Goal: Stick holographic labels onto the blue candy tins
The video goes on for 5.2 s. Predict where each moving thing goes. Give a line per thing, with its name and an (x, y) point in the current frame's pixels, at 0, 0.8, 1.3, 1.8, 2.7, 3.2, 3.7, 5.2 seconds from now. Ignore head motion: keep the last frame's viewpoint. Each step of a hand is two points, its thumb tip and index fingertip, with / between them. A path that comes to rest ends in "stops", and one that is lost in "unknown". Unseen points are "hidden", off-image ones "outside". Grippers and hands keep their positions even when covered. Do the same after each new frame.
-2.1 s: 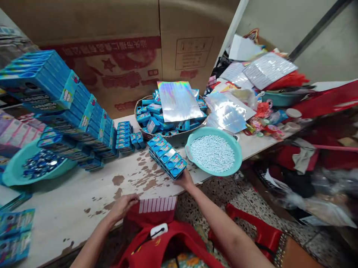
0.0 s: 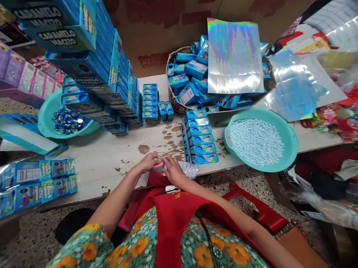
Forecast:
holographic label sheet: (172, 171) (173, 170) (180, 175) (192, 172) (166, 175) (168, 172) (170, 171) (183, 171)
left hand: (162, 161)/(161, 162) (162, 157)/(161, 159) (181, 168)/(180, 174) (199, 158)/(196, 154) (159, 169)/(157, 172) (156, 163)/(155, 167) (157, 159)/(155, 164) (196, 147)/(193, 144)
right hand: (165, 169)/(161, 158) (163, 164)/(163, 164) (187, 167)/(186, 168) (211, 155)/(212, 157) (173, 169)/(169, 163) (162, 174)/(156, 161) (160, 173)/(158, 159) (208, 145)/(209, 145)

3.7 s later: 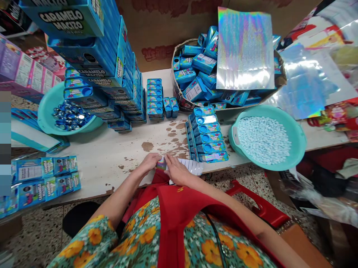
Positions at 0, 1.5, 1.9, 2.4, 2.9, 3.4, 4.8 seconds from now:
holographic label sheet: (176, 169) (193, 170) (193, 170) (177, 169) (176, 169) (176, 171) (183, 173)
left hand: (163, 157)/(161, 162) (206, 146)/(203, 143) (188, 148)/(187, 145) (161, 161)/(159, 166) (158, 158)/(157, 162) (163, 157)/(165, 153) (176, 167)/(174, 166)
right hand: (166, 171)/(164, 157) (218, 143)/(218, 143) (228, 144)/(230, 140) (163, 169)/(160, 161) (161, 174)/(157, 166) (168, 164)/(169, 165) (224, 163)/(230, 159)

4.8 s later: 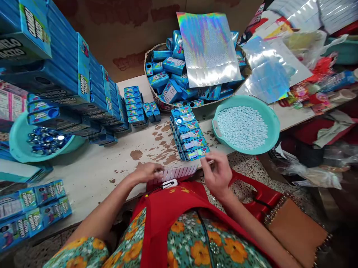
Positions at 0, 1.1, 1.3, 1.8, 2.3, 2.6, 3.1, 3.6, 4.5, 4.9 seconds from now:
holographic label sheet: (171, 176) (175, 204) (182, 208) (188, 205) (160, 194) (148, 185) (151, 179) stops
right hand: (204, 159)/(209, 155) (192, 198)/(192, 189) (193, 200)/(193, 192) (192, 195)/(192, 193) (176, 178)/(177, 178) (165, 165)/(165, 166) (169, 163)/(164, 156) (170, 171)/(165, 164) (166, 164)/(164, 163) (181, 159)/(179, 162)

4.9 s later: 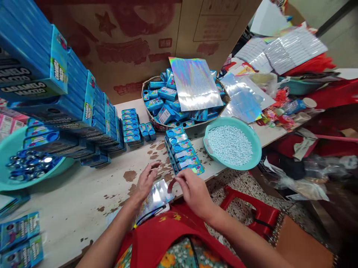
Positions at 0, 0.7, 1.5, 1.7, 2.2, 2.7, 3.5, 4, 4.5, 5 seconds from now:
holographic label sheet: (147, 203) (153, 197) (146, 205) (146, 206) (145, 206) (148, 204) (148, 204) (142, 209) stops
left hand: (159, 170)/(161, 164) (172, 149)/(173, 156) (160, 180)/(158, 175) (155, 189)/(153, 195) (154, 186)/(153, 193) (169, 168)/(168, 175) (164, 168)/(163, 167) (149, 190)/(147, 196) stops
right hand: (178, 178)/(176, 181) (185, 143)/(186, 144) (180, 168)/(174, 160) (160, 188)/(153, 183) (163, 194)/(160, 194) (177, 162)/(176, 163) (191, 137)/(190, 132) (158, 197)/(151, 190) stops

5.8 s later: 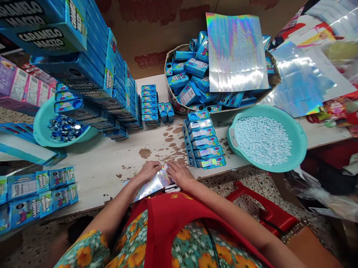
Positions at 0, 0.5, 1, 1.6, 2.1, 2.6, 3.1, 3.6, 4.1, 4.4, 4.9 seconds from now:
holographic label sheet: (153, 183) (158, 180) (168, 178) (168, 178) (168, 178) (168, 178) (154, 180) (156, 178) (159, 179) (163, 184) (163, 184)
stacked block of blue candy tins: (205, 140) (205, 140) (205, 140) (205, 140) (166, 149) (113, 157) (111, 161) stops
left hand: (161, 167)/(160, 172) (167, 160)/(170, 152) (191, 119)/(190, 116) (191, 120)/(183, 113) (154, 139)/(162, 133) (108, 157)/(104, 157) (154, 172)/(154, 166) (158, 164)/(159, 166) (165, 163)/(167, 158) (183, 167)/(182, 175) (195, 164)/(194, 171)
right hand: (169, 175)/(166, 170) (177, 165)/(176, 167) (202, 115)/(204, 117) (218, 111)/(214, 107) (170, 140)/(170, 126) unknown

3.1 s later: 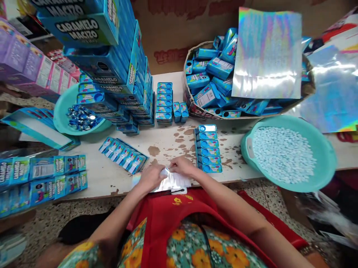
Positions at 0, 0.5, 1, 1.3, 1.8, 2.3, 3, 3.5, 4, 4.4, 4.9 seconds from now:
holographic label sheet: (163, 181) (163, 177) (166, 179) (169, 183) (169, 183) (169, 183) (156, 183) (159, 179) (180, 184) stops
left hand: (163, 172)/(163, 166) (167, 164)/(167, 166) (175, 165)/(177, 160) (195, 172)/(192, 179) (207, 170)/(205, 177) (202, 168)/(200, 173) (165, 169)/(163, 174) (166, 166)/(166, 168) (201, 165)/(200, 168) (207, 158)/(204, 155) (202, 159)/(201, 154)
right hand: (170, 171)/(171, 170) (174, 170)/(171, 164) (181, 167)/(181, 168) (205, 170)/(204, 172) (218, 167)/(217, 168) (222, 167)/(223, 162) (170, 173)/(167, 165) (173, 170)/(173, 170) (208, 163)/(206, 163) (216, 157)/(218, 156) (217, 157)/(221, 155)

